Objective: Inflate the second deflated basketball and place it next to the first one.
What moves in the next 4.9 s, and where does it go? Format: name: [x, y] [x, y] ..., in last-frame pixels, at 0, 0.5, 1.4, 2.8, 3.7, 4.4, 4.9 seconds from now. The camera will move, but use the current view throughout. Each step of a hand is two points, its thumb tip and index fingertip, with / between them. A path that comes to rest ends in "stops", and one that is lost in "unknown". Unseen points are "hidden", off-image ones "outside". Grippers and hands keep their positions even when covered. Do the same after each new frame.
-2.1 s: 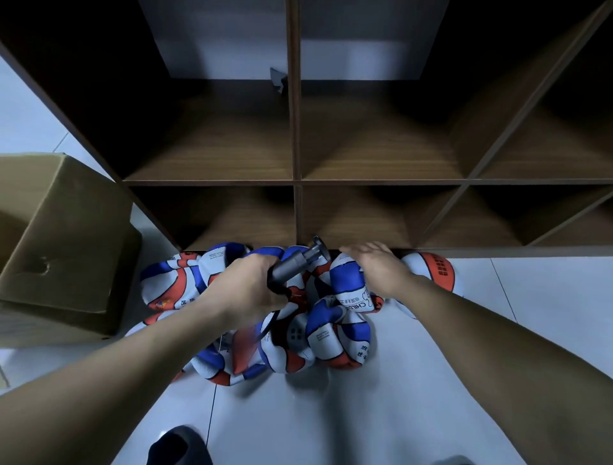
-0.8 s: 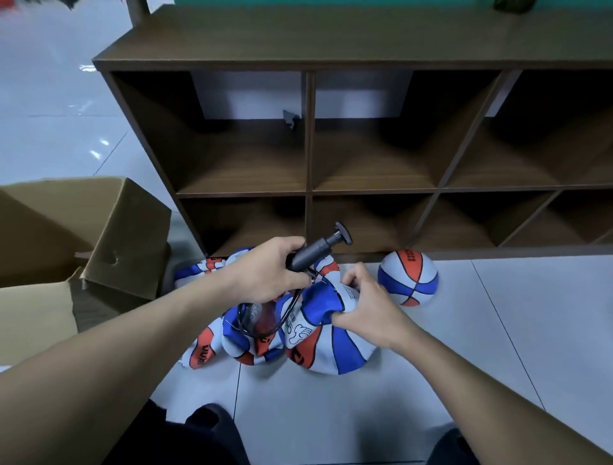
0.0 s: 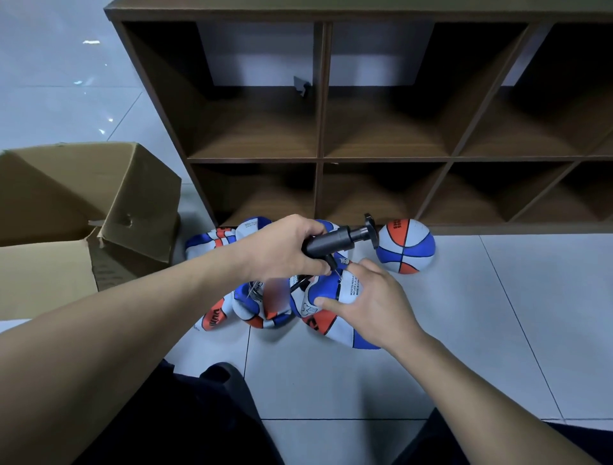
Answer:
black hand air pump: [324, 244] [322, 246] [330, 285] [331, 272] [323, 263] [317, 289] [323, 307]
deflated red, white and blue basketball: [335, 307] [336, 311] [339, 342] [348, 340] [334, 350] [345, 360] [349, 375]
left hand: [327, 269]/[318, 257] [324, 268]/[315, 261] [323, 297]/[325, 295] [326, 283]/[323, 282] [321, 280]/[314, 276] [314, 308]/[306, 301] [320, 326]/[310, 323]
right hand: [316, 300]/[344, 285] [314, 300]/[346, 289] [310, 312]/[330, 294] [322, 301]/[330, 280] [335, 296]/[332, 307] [327, 341]/[329, 330] [335, 368]/[326, 336]

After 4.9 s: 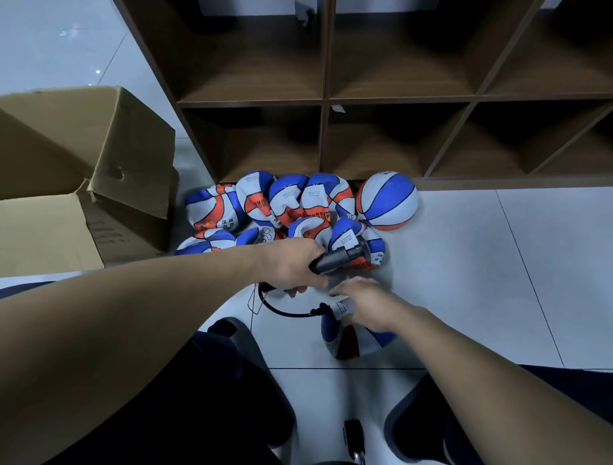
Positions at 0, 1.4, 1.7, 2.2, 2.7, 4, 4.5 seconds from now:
black hand air pump: [329, 262] [334, 241] [340, 236] [326, 232] [339, 238] [339, 232] [345, 237]
left hand: [326, 280]/[315, 277] [328, 245]/[309, 249] [330, 237]/[315, 243] [324, 239]/[303, 242] [324, 239]/[310, 246] [321, 233]/[312, 239] [325, 234]/[321, 241]
right hand: [340, 322]/[332, 291] [413, 234]/[421, 249] [397, 225]/[398, 243] [409, 222]/[419, 242] [403, 225]/[405, 244] [417, 235]/[422, 246] [387, 228]/[388, 243]

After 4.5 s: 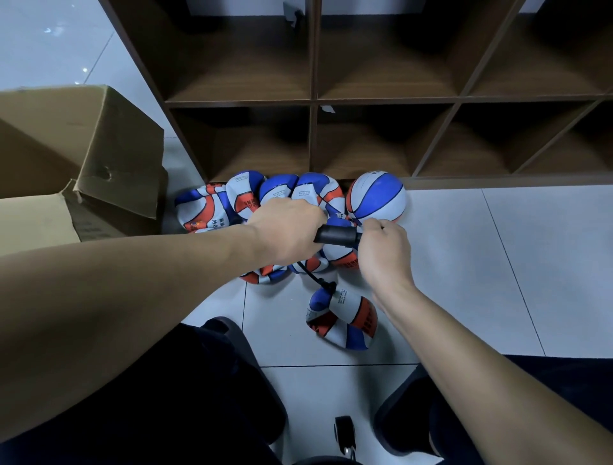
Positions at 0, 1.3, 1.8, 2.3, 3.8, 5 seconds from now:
black hand air pump: [332, 235] [335, 232] [330, 231] [324, 239] [325, 234] [317, 228]
left hand: [313, 232]/[309, 239] [312, 230]/[310, 237] [317, 231]/[305, 236] [304, 238]/[298, 245] [303, 234]/[299, 240] [307, 231]/[293, 237]
right hand: [373, 226]/[374, 240] [377, 225]/[374, 237] [393, 227]/[401, 238] [393, 234]/[394, 243] [398, 226]/[391, 240] [417, 226]/[424, 236]

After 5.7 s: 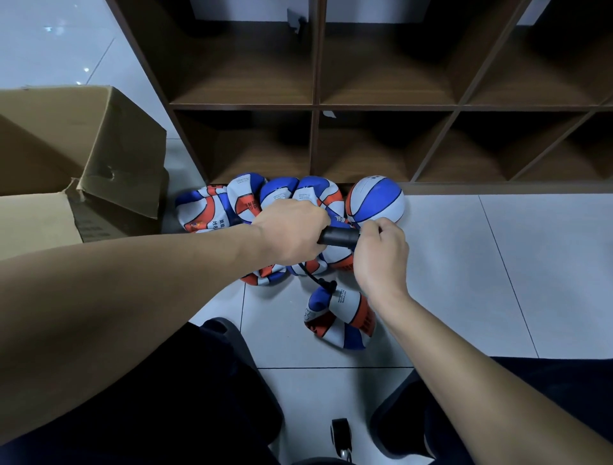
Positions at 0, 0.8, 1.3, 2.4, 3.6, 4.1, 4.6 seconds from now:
black hand air pump: [336, 236] [325, 232] [339, 229] [330, 234] [315, 233] [332, 233] [342, 236]
left hand: [313, 235]/[312, 240] [308, 230]/[303, 235] [317, 229]/[313, 234] [309, 233]/[307, 240] [307, 235]/[293, 240] [308, 231]/[308, 238] [318, 233]/[316, 239]
right hand: [373, 226]/[372, 243] [409, 237]/[416, 251] [380, 212]/[388, 236] [401, 231]/[403, 243] [415, 228]/[428, 242] [390, 227]/[391, 241] [373, 226]/[369, 238]

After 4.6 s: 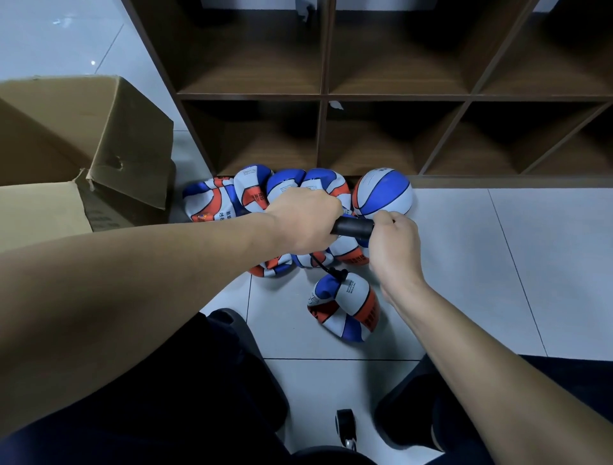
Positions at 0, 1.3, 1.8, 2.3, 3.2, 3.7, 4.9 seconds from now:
black hand air pump: [350, 226] [345, 230] [331, 223] [341, 221] [328, 221] [330, 223] [336, 219]
left hand: [326, 224]/[324, 229] [319, 230]/[318, 234] [312, 226]/[303, 231] [317, 223]/[315, 229] [320, 227]/[301, 231] [308, 224]/[303, 229] [317, 219]/[310, 225]
right hand: [381, 217]/[377, 229] [381, 215]/[379, 236] [423, 219]/[436, 233] [401, 215]/[409, 225] [423, 216]/[434, 230] [386, 214]/[391, 231] [415, 213]/[428, 222]

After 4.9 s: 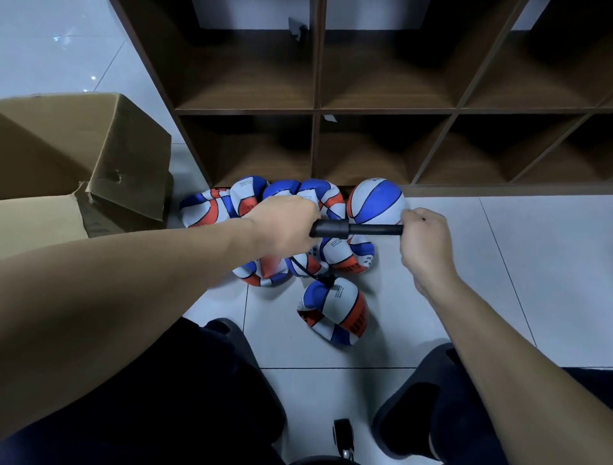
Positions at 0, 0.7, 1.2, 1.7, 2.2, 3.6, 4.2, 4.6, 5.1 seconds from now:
black hand air pump: [329, 228] [338, 233] [323, 234] [331, 235] [346, 234] [336, 237] [326, 233] [317, 233] [334, 233]
left hand: [311, 229]/[304, 235] [313, 231]/[313, 235] [302, 232]/[296, 238] [308, 233]/[307, 239] [325, 234]/[319, 238] [316, 239]/[313, 243] [316, 236]/[300, 242] [306, 236]/[293, 240] [318, 234]/[307, 241]
right hand: [405, 222]/[417, 230] [366, 219]/[369, 234] [413, 233]/[425, 245] [389, 230]/[396, 243] [375, 223]/[382, 238] [372, 212]/[366, 238] [399, 229]/[409, 235] [387, 227]/[399, 236] [368, 216]/[379, 230]

